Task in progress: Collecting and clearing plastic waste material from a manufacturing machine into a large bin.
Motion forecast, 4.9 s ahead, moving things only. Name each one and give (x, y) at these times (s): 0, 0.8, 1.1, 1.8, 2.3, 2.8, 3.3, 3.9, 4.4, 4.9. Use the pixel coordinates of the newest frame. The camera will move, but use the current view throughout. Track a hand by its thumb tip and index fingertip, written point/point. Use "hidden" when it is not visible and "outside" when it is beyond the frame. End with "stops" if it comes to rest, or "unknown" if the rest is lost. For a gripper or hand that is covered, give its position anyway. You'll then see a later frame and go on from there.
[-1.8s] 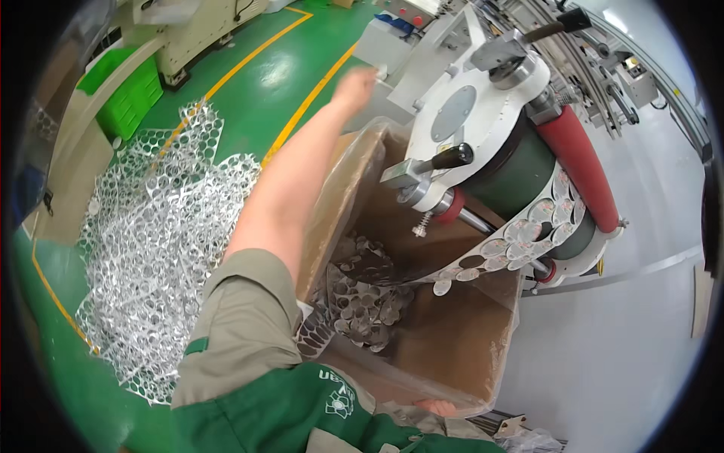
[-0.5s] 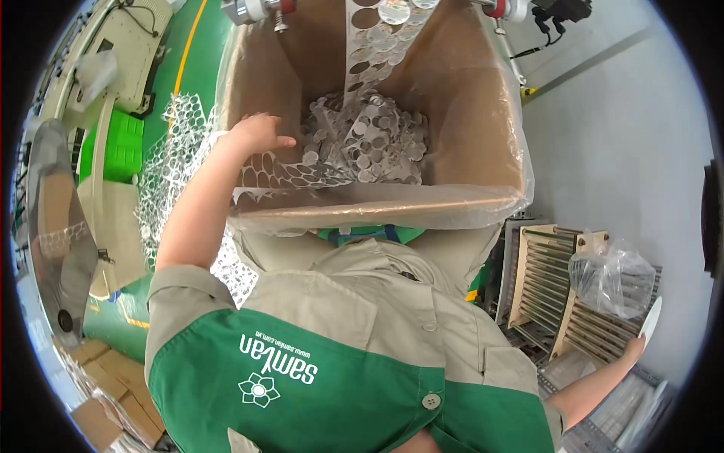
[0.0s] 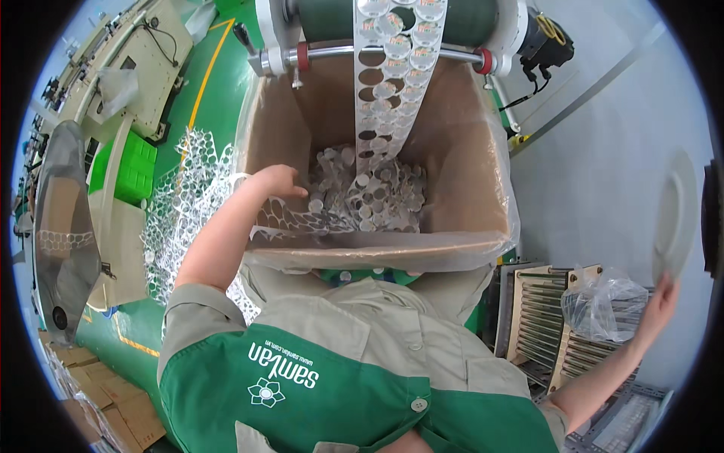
white plate: (674, 221) (414, 193) (427, 202) (415, 204) (413, 209) (407, 209) (412, 214) (404, 214) stops
perforated foil lid strip: (388, 108) (388, 80) (396, 99) (403, 130) (399, 139) (393, 142) (388, 140) (394, 134) (390, 134) (385, 134)
left hand: (305, 195)/(294, 173) (369, 87)/(371, 91) (365, 105)/(373, 111) (373, 134)/(375, 136) (367, 123)/(377, 141) (361, 124)/(383, 131) (343, 113)/(369, 115) (354, 118)/(380, 116) (346, 111)/(375, 111) (338, 108)/(365, 105)
right hand: (664, 280)/(666, 269) (441, 182)/(441, 177) (449, 133)/(458, 120) (442, 143)/(440, 147) (436, 147)/(435, 150) (427, 149)/(425, 144) (424, 161)/(428, 132) (399, 171)/(406, 166) (415, 155)/(417, 151) (422, 151)/(423, 155)

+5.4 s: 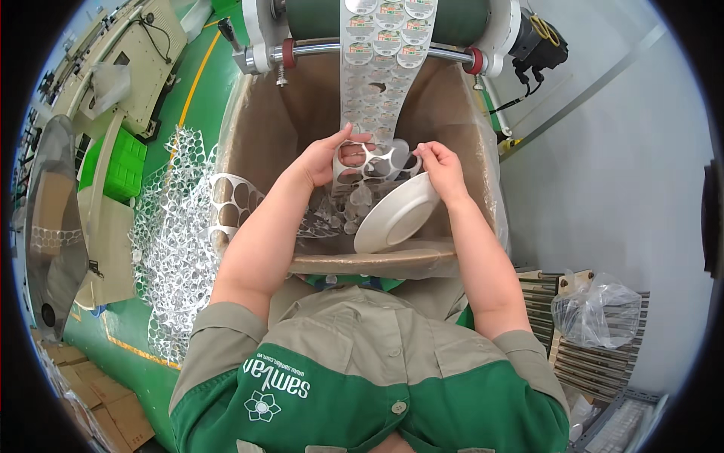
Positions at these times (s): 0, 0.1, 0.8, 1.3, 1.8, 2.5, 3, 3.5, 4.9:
perforated foil lid strip: (374, 156) (368, 159) (378, 88) (386, 113) (386, 137) (379, 143) (376, 143) (372, 135) (365, 143)
left hand: (348, 125)/(369, 138) (345, 133)/(359, 146) (357, 76)/(355, 82) (355, 109)/(361, 118) (352, 120)/(368, 135) (343, 122)/(362, 124) (337, 110)/(364, 111) (332, 111)/(355, 106) (315, 106)/(351, 107)
right hand: (420, 148)/(415, 155) (420, 145)/(420, 151) (416, 148)/(417, 152) (432, 136)/(430, 127) (421, 149)/(421, 153) (415, 155)/(417, 160) (415, 160)/(416, 137) (411, 156)/(419, 147) (403, 162)/(402, 163)

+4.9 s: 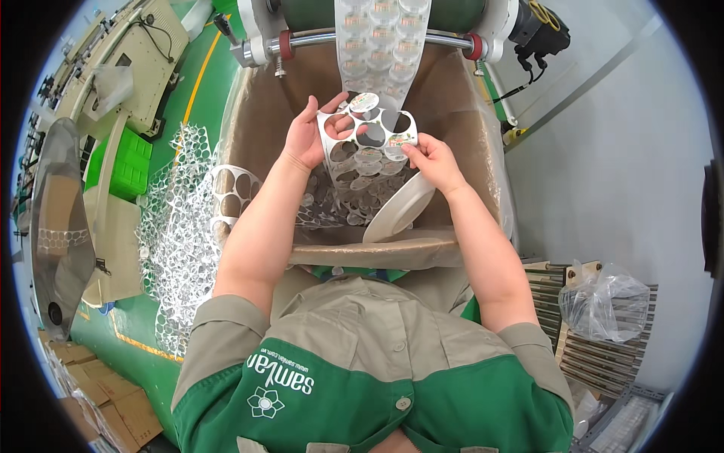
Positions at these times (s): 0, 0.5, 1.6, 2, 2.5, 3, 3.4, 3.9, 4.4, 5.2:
white plate: (399, 208) (401, 211) (406, 197) (406, 197) (281, 139) (381, 183) (302, 139) (363, 173) (308, 156) (286, 131)
perforated foil lid strip: (366, 131) (359, 134) (368, 130) (284, 221) (216, 208) (268, 192) (261, 192) (257, 198) (232, 174) (225, 203)
left hand: (313, 96)/(350, 95) (309, 96)/(340, 90) (362, 129)/(360, 151) (280, 252)/(267, 224) (206, 198)/(219, 195) (198, 209)/(188, 166) (222, 212)/(233, 200) (86, 216)/(88, 185) (181, 223)/(186, 212) (246, 219)/(258, 212)
right hand: (403, 149)/(403, 151) (400, 158)/(403, 160) (405, 189)/(411, 167) (405, 195)/(412, 185) (353, 92)/(324, 100) (381, 185)/(383, 178) (340, 98)/(329, 105) (374, 180)/(376, 178) (358, 132)/(337, 138) (332, 110)/(318, 112)

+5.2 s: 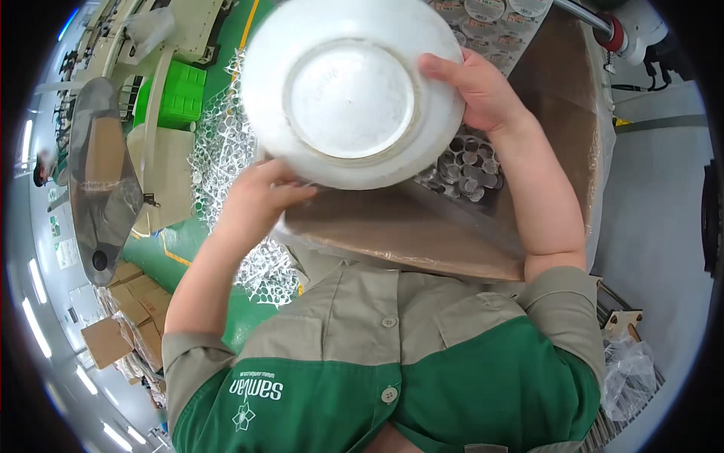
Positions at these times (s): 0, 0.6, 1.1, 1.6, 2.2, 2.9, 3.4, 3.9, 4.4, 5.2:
white plate: (353, 91) (467, 157) (373, 121) (462, 165) (462, 152) (366, 110) (475, 154) (383, 128) (463, 150) (491, 166)
perforated foil lid strip: (271, 170) (312, 167) (283, 196) (325, 168) (308, 168) (254, 160) (310, 154) (264, 179) (316, 160) (316, 160)
left hand: (294, 197)/(309, 191) (177, 200)/(172, 143) (235, 234)/(247, 219) (137, 132)/(140, 95) (131, 218)/(138, 210) (207, 185)/(217, 174) (141, 141)/(130, 116) (185, 212)/(191, 195) (267, 142)/(260, 90) (174, 204)/(160, 157)
right hand: (421, 73)/(401, 68) (464, 154)/(467, 144) (465, 86)/(418, 92) (467, 169)/(471, 159) (461, 142)/(464, 140) (437, 102)/(421, 98) (469, 154)/(475, 145) (452, 117)/(435, 112) (456, 147)/(461, 136) (482, 159)/(491, 149)

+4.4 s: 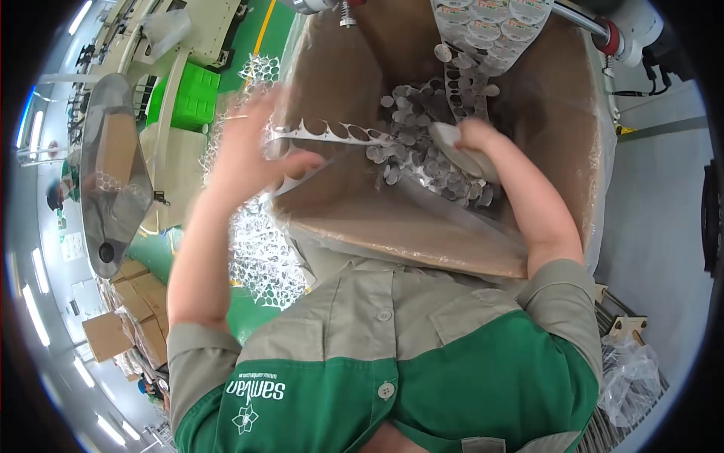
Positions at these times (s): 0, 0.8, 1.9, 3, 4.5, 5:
white plate: (462, 152) (491, 167) (414, 121) (312, 110) (479, 168) (390, 152)
perforated foil lid strip: (322, 147) (322, 147) (319, 189) hidden (325, 182) (302, 179)
left hand: (270, 152)/(261, 103) (184, 213)/(169, 168) (309, 216)/(296, 203) (263, 193)/(268, 179) (140, 156)/(127, 123) (208, 228)/(212, 220)
right hand: (454, 150)/(458, 138) (482, 160)/(490, 150) (424, 120)/(422, 110) (431, 77)/(398, 75) (477, 166)/(483, 156) (424, 134)/(415, 132)

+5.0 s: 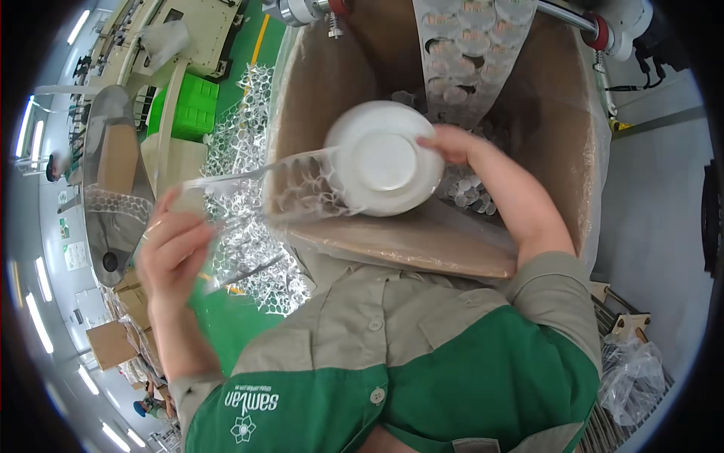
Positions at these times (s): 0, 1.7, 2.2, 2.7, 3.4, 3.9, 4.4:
white plate: (384, 157) (459, 159) (343, 101) (476, 170) (370, 142) (341, 125) (418, 139)
perforated foil lid strip: (283, 190) (273, 182) (303, 198) (258, 168) (250, 199) (230, 256) (322, 220)
left hand: (205, 238)/(208, 230) (50, 331)/(48, 327) (258, 218)/(266, 195) (74, 289)/(69, 274) (137, 316)/(127, 290) (106, 324)/(102, 301) (288, 246)/(270, 203)
right hand: (416, 138)/(408, 137) (454, 166)/(461, 159) (405, 83)/(385, 84) (465, 160)/(473, 150) (422, 126)/(409, 125) (401, 103)/(388, 107) (416, 138)/(422, 127)

